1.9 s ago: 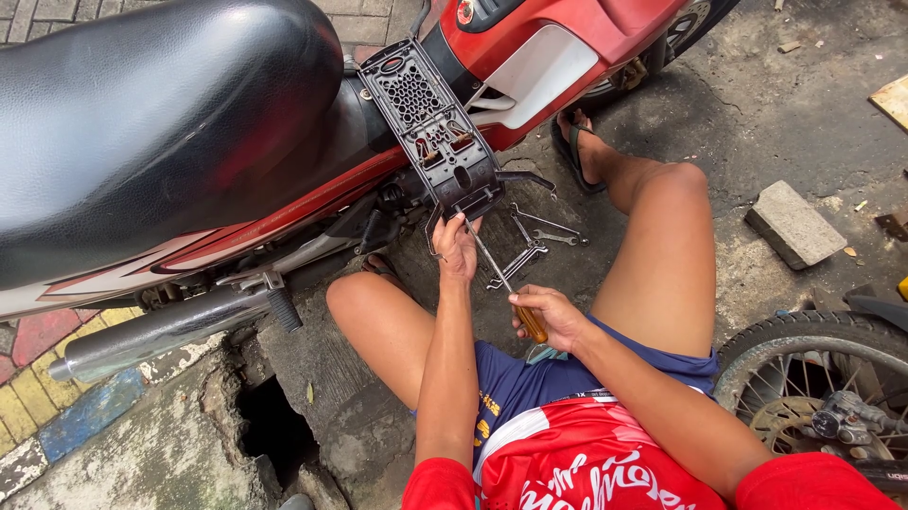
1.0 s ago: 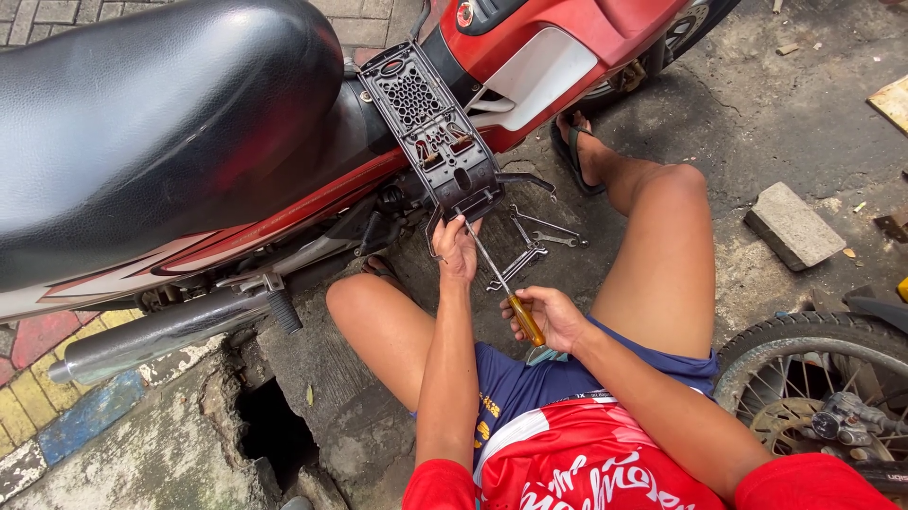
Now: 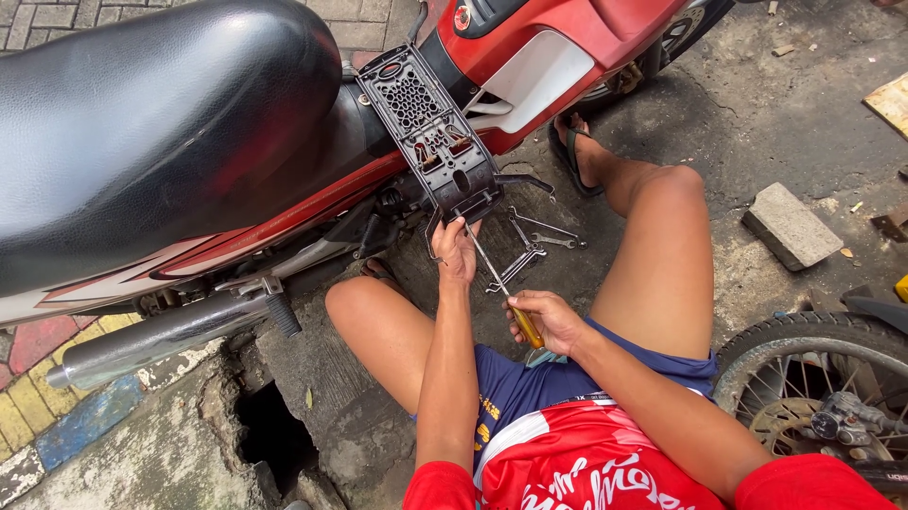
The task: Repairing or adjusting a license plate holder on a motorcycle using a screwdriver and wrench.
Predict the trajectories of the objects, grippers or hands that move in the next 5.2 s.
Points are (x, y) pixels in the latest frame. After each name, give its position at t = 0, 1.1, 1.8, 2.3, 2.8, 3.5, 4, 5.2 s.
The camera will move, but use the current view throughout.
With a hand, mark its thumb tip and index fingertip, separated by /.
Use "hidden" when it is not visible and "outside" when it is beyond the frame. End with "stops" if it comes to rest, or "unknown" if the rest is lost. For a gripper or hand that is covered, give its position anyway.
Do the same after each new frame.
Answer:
yellow-handled screwdriver: (505, 289) (506, 289) (505, 289) (505, 288) (508, 282) (524, 270) (534, 253) (556, 234)
right hand: (512, 299)/(510, 304) (516, 297)/(506, 307) (517, 297)/(505, 308) (515, 295)/(508, 306) (516, 290)/(515, 297) (520, 299)/(533, 313) (509, 258)/(501, 256) (535, 231)/(535, 233)

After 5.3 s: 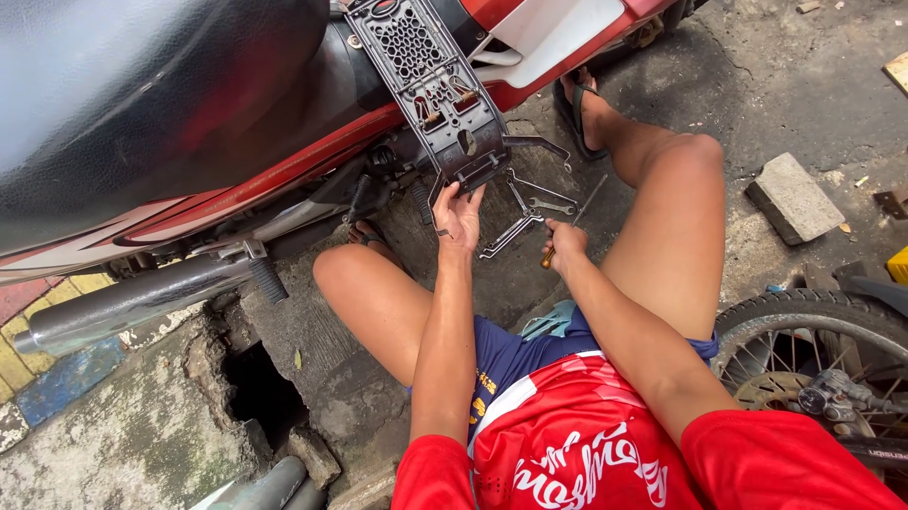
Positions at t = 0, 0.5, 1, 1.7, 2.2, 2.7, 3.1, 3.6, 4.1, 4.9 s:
yellow-handled screwdriver: (573, 222) (565, 234) (563, 225) (563, 231) (565, 229) (563, 230) (563, 229) (563, 230) (563, 230) (544, 254)
right hand: (551, 220)/(554, 224) (545, 242)/(547, 246) (547, 236)/(547, 241) (551, 238)/(549, 244) (550, 235)/(550, 243) (549, 236)/(549, 243) (548, 236)/(549, 243) (548, 234)/(548, 242) (548, 234)/(548, 242) (534, 235)/(534, 242)

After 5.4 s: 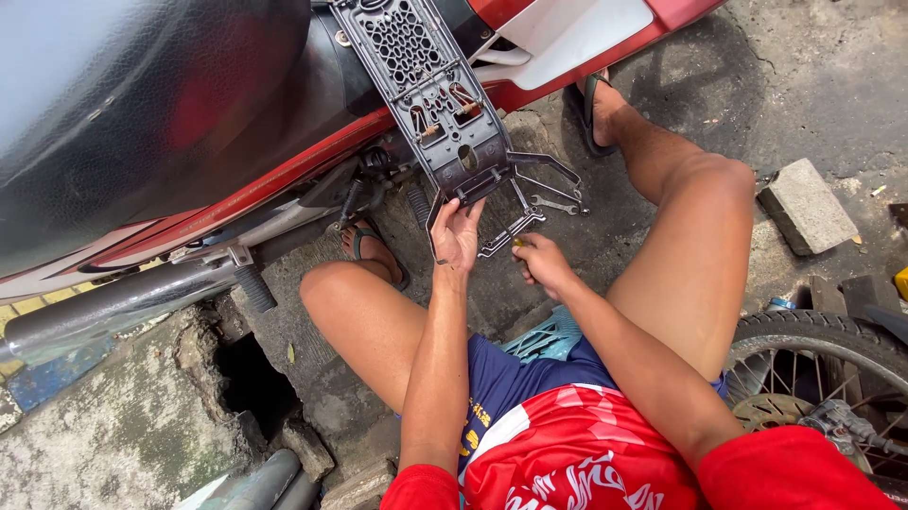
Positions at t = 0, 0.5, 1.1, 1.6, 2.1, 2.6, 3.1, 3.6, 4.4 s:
yellow-handled screwdriver: (518, 242) (523, 271) (511, 273) (512, 274) (514, 277) (514, 276) (513, 279) (515, 271) (509, 285)
right hand: (516, 248)/(521, 239) (539, 306)/(535, 280) (527, 308)/(521, 283) (527, 308)/(521, 284) (527, 310)/(522, 287) (541, 299)/(527, 275) (535, 291)/(516, 287) (526, 302)/(522, 274) (520, 296)/(509, 307)

